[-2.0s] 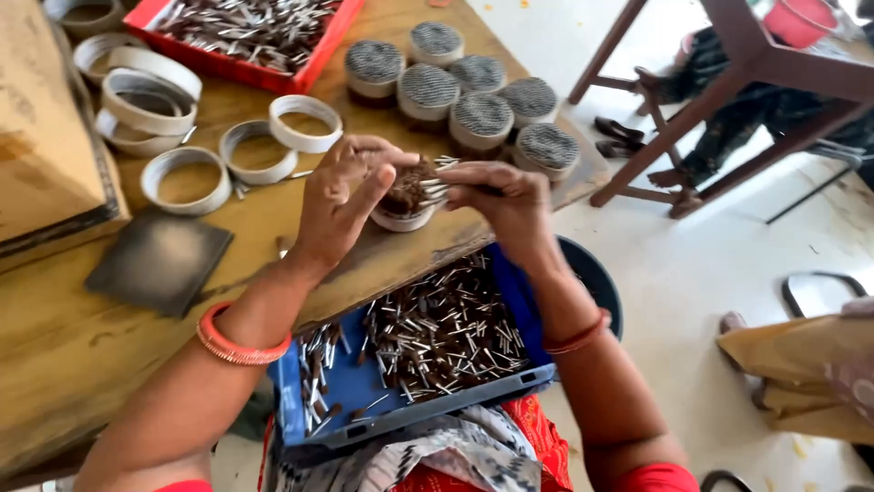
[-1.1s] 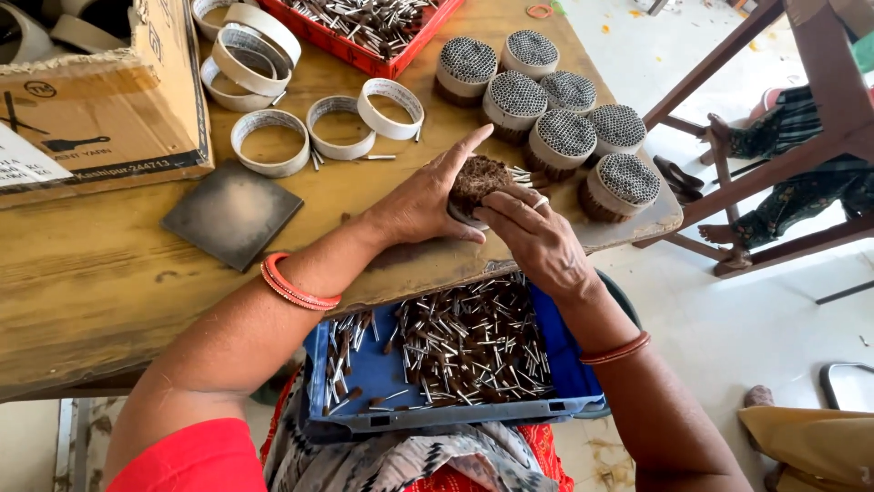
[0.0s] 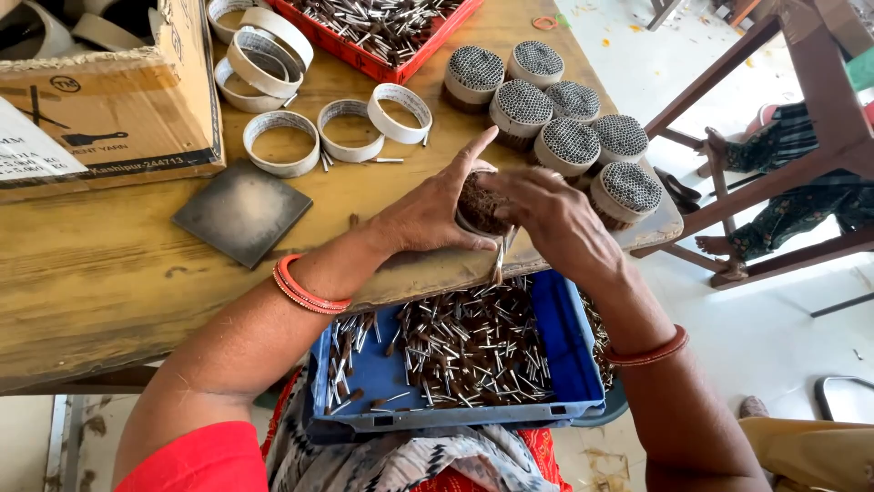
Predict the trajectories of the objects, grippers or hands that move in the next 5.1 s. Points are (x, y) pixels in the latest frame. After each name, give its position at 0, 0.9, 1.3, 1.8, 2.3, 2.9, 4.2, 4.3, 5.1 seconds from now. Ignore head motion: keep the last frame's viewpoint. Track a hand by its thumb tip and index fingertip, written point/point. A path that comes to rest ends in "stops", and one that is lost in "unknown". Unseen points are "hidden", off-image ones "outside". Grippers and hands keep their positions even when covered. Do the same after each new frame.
bundle of brown brush heads in a cardboard ring: (482, 204) (479, 195) (478, 191) (465, 187) (464, 201) (466, 192) (454, 178) (454, 186) (461, 188)
left hand: (491, 251)/(491, 125) (492, 243)/(468, 118) (469, 218)/(452, 125) (460, 216)/(456, 150) (444, 219)/(433, 173) (482, 273)/(482, 260) (449, 122)/(474, 140) (454, 131)/(478, 149) (482, 219)/(482, 164)
right hand: (501, 215)/(484, 179) (475, 221)/(511, 116) (485, 217)/(502, 132) (471, 227)/(475, 144) (484, 226)/(492, 168) (524, 248)/(518, 233) (486, 191)/(496, 160) (468, 188)/(472, 168) (546, 214)/(546, 192)

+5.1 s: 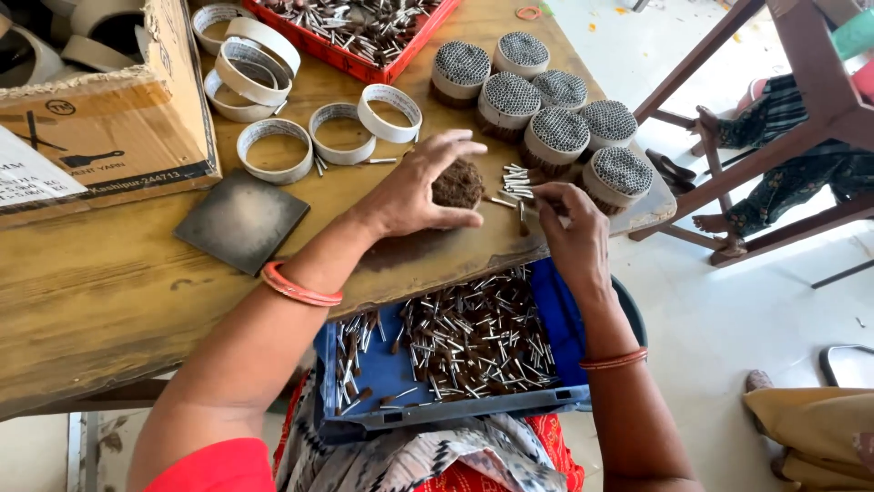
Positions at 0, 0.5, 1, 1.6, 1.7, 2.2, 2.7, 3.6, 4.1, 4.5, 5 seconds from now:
bundle of brown brush heads in a cardboard ring: (456, 186) (452, 194) (447, 195) (448, 182) (448, 176) (449, 184) (449, 202) (459, 194) (456, 204) (459, 199) (457, 194)
small bunch of loose brush heads: hidden hidden hidden (521, 183) (521, 183) (541, 178) (470, 181) (474, 223) hidden hidden hidden
left hand: (479, 215)/(476, 161) (461, 238)/(465, 164) (463, 232)/(425, 113) (465, 218)/(425, 112) (463, 212)/(425, 114) (464, 197)/(444, 121) (466, 189)/(464, 176) (473, 239)/(468, 151) (467, 251)/(490, 169) (471, 248)/(475, 144) (475, 237)/(457, 124)
right hand: (542, 207)/(541, 186) (488, 228)/(448, 191) (434, 246)/(441, 153) (547, 194)/(529, 175) (545, 197)/(533, 181) (547, 183)/(549, 185) (477, 195)/(474, 165) (482, 221)/(467, 208) (482, 208)/(464, 201) (472, 218)/(466, 213) (470, 201)/(465, 156)

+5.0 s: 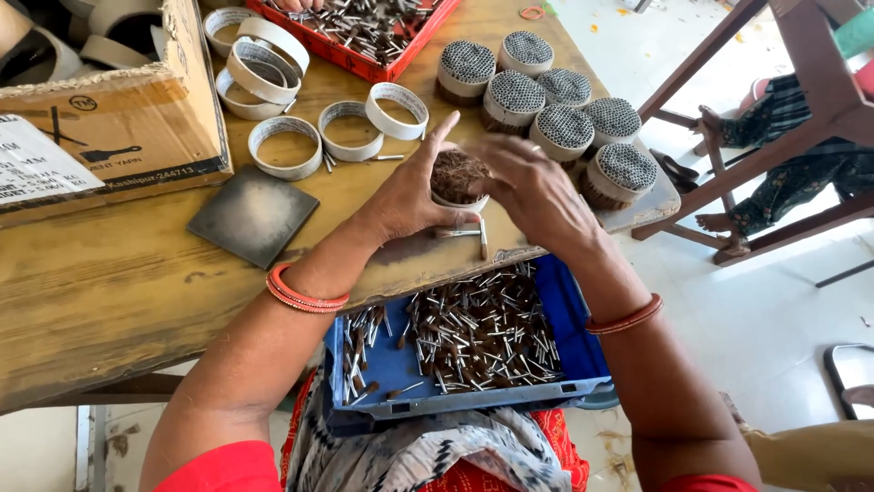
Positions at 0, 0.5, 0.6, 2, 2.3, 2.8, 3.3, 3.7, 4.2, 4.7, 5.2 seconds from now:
bundle of brown brush heads in a cardboard ring: (459, 182) (461, 182) (458, 181) (444, 174) (451, 184) (439, 181) (449, 173) (440, 171) stops
left hand: (477, 224)/(459, 113) (477, 228)/(437, 104) (477, 223)/(434, 103) (464, 210)/(422, 103) (465, 231)/(429, 102) (461, 213)/(426, 103) (462, 180)/(423, 109) (464, 197)/(434, 120) (457, 186)/(428, 113) (458, 196)/(424, 111) (459, 200)/(443, 134)
right hand: (472, 188)/(467, 143) (493, 178)/(488, 148) (486, 191)/(483, 178) (439, 193)/(450, 111) (436, 201)/(460, 96) (427, 217)/(434, 136) (498, 223)/(509, 215) (475, 231)/(472, 207) (492, 215)/(494, 208) (488, 170)/(471, 152) (434, 220)/(475, 137)

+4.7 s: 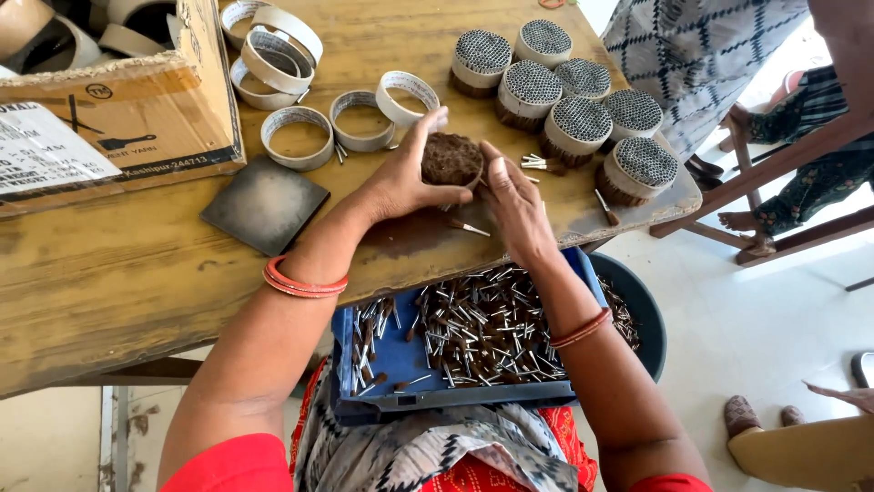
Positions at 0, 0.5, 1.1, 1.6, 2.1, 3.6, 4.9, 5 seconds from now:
bundle of brown brush heads in a cardboard ring: (452, 164) (452, 166) (443, 167) (450, 166) (453, 168) (457, 175) (440, 197) (441, 197)
left hand: (468, 190)/(436, 101) (469, 194)/(455, 126) (463, 208)/(439, 85) (466, 210)/(443, 96) (464, 215)/(456, 96) (448, 217)/(445, 127) (454, 233)/(461, 157) (454, 235)/(465, 160)
right hand: (499, 163)/(483, 144) (443, 213)/(488, 130) (437, 207)/(440, 133) (492, 211)/(495, 197) (483, 179)/(476, 167) (461, 224)/(460, 130) (479, 220)/(444, 183) (484, 222)/(445, 186)

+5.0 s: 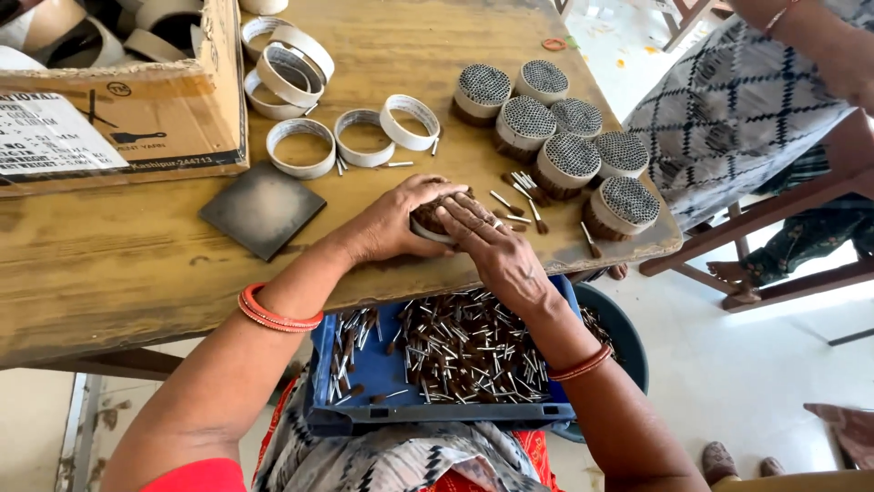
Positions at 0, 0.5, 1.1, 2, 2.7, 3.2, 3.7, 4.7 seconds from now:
bundle of brown brush heads in a cardboard ring: (437, 219) (442, 211) (450, 212) (449, 219) (453, 220) (453, 222) (457, 222) (454, 231)
left hand: (447, 255)/(462, 185) (456, 249)/(443, 184) (463, 255)/(449, 159) (461, 264)/(448, 155) (462, 264)/(450, 153) (463, 267)/(451, 157) (464, 267)/(468, 165) (462, 205)/(463, 200)
right hand: (476, 245)/(441, 208) (473, 243)/(448, 209) (486, 250)/(459, 216) (476, 202)/(465, 192) (473, 201)/(468, 196) (468, 200)/(467, 194) (479, 194)/(480, 185) (466, 194)/(470, 185)

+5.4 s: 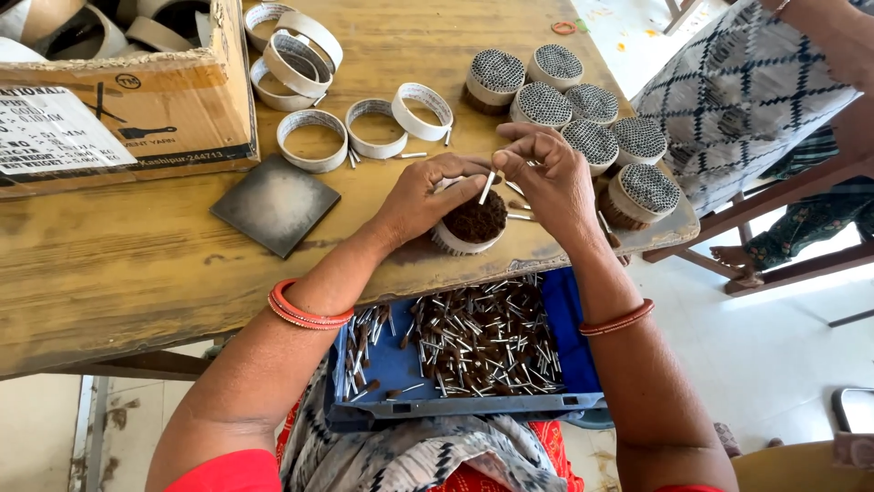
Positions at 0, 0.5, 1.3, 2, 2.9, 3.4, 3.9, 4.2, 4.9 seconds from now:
bundle of brown brush heads in a cardboard ring: (471, 221) (471, 221) (471, 221) (470, 195) (476, 204) (470, 214) (462, 221) (471, 210) (473, 206)
single brown brush head with metal ferrule: (489, 183) hidden hidden (325, 134) stops
left hand: (481, 185)/(490, 172) (488, 199)/(490, 188) (377, 115)/(318, 66) (486, 232)/(448, 118) (466, 225)/(460, 155) (466, 245)/(462, 173) (475, 257)/(463, 172) (478, 248)/(468, 175) (482, 235)/(467, 158)
right hand: (496, 158)/(501, 160) (504, 156)/(486, 152) (485, 184)/(487, 173) (469, 199)/(497, 109) (485, 235)/(488, 150) (475, 260)/(483, 169) (481, 255)/(468, 214) (509, 253)/(468, 210) (504, 249)/(472, 210)

